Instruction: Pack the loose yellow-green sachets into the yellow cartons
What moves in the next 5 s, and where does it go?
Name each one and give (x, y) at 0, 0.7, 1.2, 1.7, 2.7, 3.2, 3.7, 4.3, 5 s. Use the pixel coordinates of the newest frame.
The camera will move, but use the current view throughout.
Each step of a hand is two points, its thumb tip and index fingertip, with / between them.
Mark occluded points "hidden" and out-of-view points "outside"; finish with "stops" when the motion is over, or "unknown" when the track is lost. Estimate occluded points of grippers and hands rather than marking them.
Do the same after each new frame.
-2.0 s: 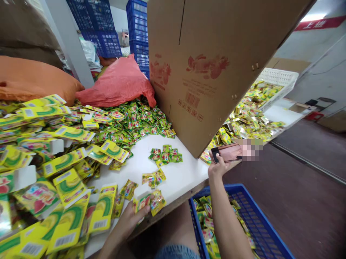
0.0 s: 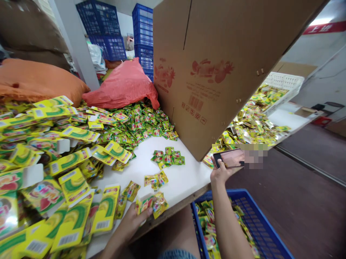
pink smartphone: (230, 159) (226, 160) (224, 159) (222, 158) (220, 160) (221, 171) (222, 173) (218, 161) (216, 160)
right hand: (218, 159)/(234, 157) (216, 163)/(225, 158) (215, 165)/(224, 158) (214, 163)/(221, 159) (222, 160)/(220, 157) (224, 168)/(222, 164) (220, 156)/(220, 157) (217, 143)/(217, 143) (214, 158)/(217, 154)

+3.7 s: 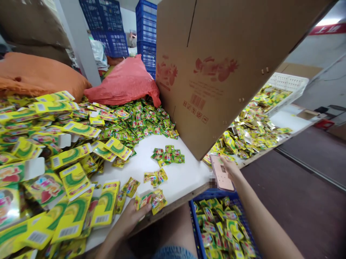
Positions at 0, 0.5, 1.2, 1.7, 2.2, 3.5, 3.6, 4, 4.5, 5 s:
pink smartphone: (222, 173) (218, 160) (216, 159) (215, 160) (217, 164) stops
bunch of yellow-green sachets: (158, 201) (158, 200) (157, 202) (157, 202) (156, 200) (145, 190) (144, 191) hidden hidden hidden
left hand: (152, 202)/(153, 194) (152, 202)/(152, 194) (151, 204)/(153, 192) (151, 204)/(153, 192) (150, 204)/(152, 191) (150, 208)/(151, 203) (150, 208)/(151, 202) (147, 203)/(147, 188) (143, 202)/(144, 194) (141, 205)/(145, 196)
right hand: (220, 155)/(220, 156) (217, 143)/(218, 143) (213, 158)/(217, 153) (209, 160)/(213, 153) (183, 180)/(181, 174) (146, 193)/(142, 189) (145, 193)/(144, 192) (144, 201)/(142, 196) (151, 196)/(147, 196) (147, 202)/(143, 196)

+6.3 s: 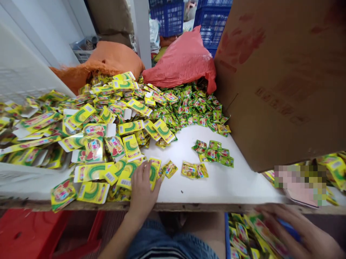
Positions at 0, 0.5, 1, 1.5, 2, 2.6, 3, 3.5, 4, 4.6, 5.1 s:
yellow watermelon-print carton: (153, 173) (155, 178) (163, 178) (164, 179) (176, 185) (173, 184) (172, 185) (174, 191) (172, 186) (174, 192) (175, 192)
bunch of yellow-green sachets: (213, 156) (215, 156) (214, 156) (189, 169) (188, 182) (186, 173) (178, 175) (176, 178) hidden hidden hidden
left hand: (159, 179)/(152, 162) (159, 180)/(151, 164) (167, 184)/(164, 174) (169, 187)/(167, 176) (181, 192)/(179, 179) (182, 191)/(180, 189) (182, 191)/(180, 187) (180, 192)/(181, 184) (180, 191)/(177, 175) (174, 185)/(175, 180) (172, 185)/(176, 181)
right hand: (259, 218)/(250, 208) (216, 163)/(213, 160) (211, 155)/(212, 156) (189, 172)/(190, 165) (186, 188)/(185, 174) (189, 175)/(187, 169) (182, 179)/(175, 174) (182, 177)/(176, 173) (182, 181)/(182, 174) (182, 182)/(177, 180) (181, 185)/(176, 180)

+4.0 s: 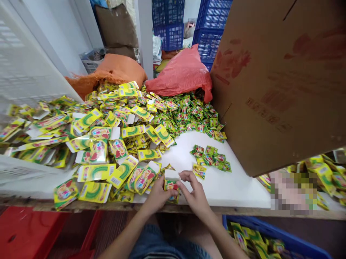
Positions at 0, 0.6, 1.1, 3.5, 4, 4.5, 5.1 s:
yellow watermelon-print carton: (146, 178) (146, 178) (146, 178) (153, 182) (170, 185) (168, 182) (168, 183)
bunch of yellow-green sachets: (224, 166) (224, 166) (224, 166) (224, 166) (223, 165) (219, 167) (207, 168)
left hand: (179, 191)/(176, 177) (173, 185)/(174, 181) (171, 185)/(175, 182) unknown
right hand: (180, 182)/(181, 175) (180, 183)/(176, 181) (179, 185)/(175, 180) (163, 179)/(162, 180) (215, 169)/(214, 160) (223, 165)/(224, 160) (212, 167)/(213, 161)

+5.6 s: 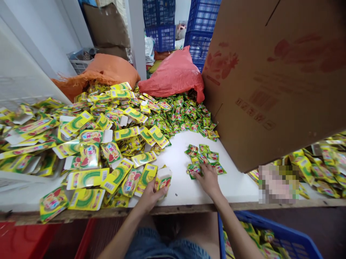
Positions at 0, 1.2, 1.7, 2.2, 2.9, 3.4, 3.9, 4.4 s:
yellow watermelon-print carton: (163, 181) (166, 188) (164, 186) (164, 185) (166, 186) (168, 191) (166, 192) (165, 193)
bunch of yellow-green sachets: (194, 170) (173, 173) (166, 178) (168, 176) hidden hidden hidden hidden
left hand: (168, 188)/(167, 181) (174, 192)/(172, 188) (172, 193)/(171, 188) (174, 191)/(173, 185) (172, 191)/(171, 181) (167, 189)/(163, 180) (162, 187)/(160, 178) (163, 189)/(164, 183)
right hand: (194, 170)/(197, 164) (178, 173)/(176, 171) (168, 177)/(167, 177) (170, 183)/(169, 179) (168, 189)/(169, 191) (177, 189)/(176, 185) (171, 186)/(169, 177) (169, 188)/(167, 184)

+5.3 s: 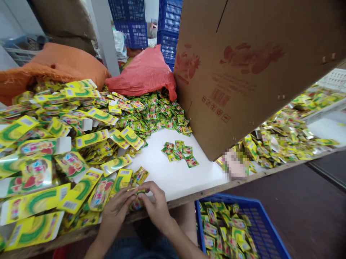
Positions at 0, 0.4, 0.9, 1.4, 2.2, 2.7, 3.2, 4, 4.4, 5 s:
yellow watermelon-print carton: (136, 199) (207, 199) hidden hidden hidden hidden hidden hidden hidden hidden
yellow watermelon-print carton: (121, 183) (121, 183) (124, 182) (131, 191) (124, 195) (126, 194) (126, 193) (142, 188) (144, 188) (145, 189)
bunch of yellow-green sachets: hidden (173, 157) (173, 157) (173, 157) (173, 158) (165, 166) (162, 168) (155, 177) (154, 170) (145, 181)
left hand: (134, 199)/(137, 190) (130, 200)/(135, 191) (128, 189)/(123, 174) (131, 190)/(133, 176) (127, 190)/(128, 182) (133, 190)/(134, 182) (135, 190)/(136, 183) (150, 187)/(150, 177) (154, 188)/(153, 184) (155, 191)/(154, 189)
right hand: (142, 194)/(139, 191) (208, 191)/(207, 189) (202, 188)/(200, 183) (154, 193)/(153, 180) (170, 162)/(174, 152) (166, 173)/(166, 160) (163, 174)/(160, 161) (156, 175)/(156, 169) (157, 171)/(157, 168) (150, 182)/(145, 178)

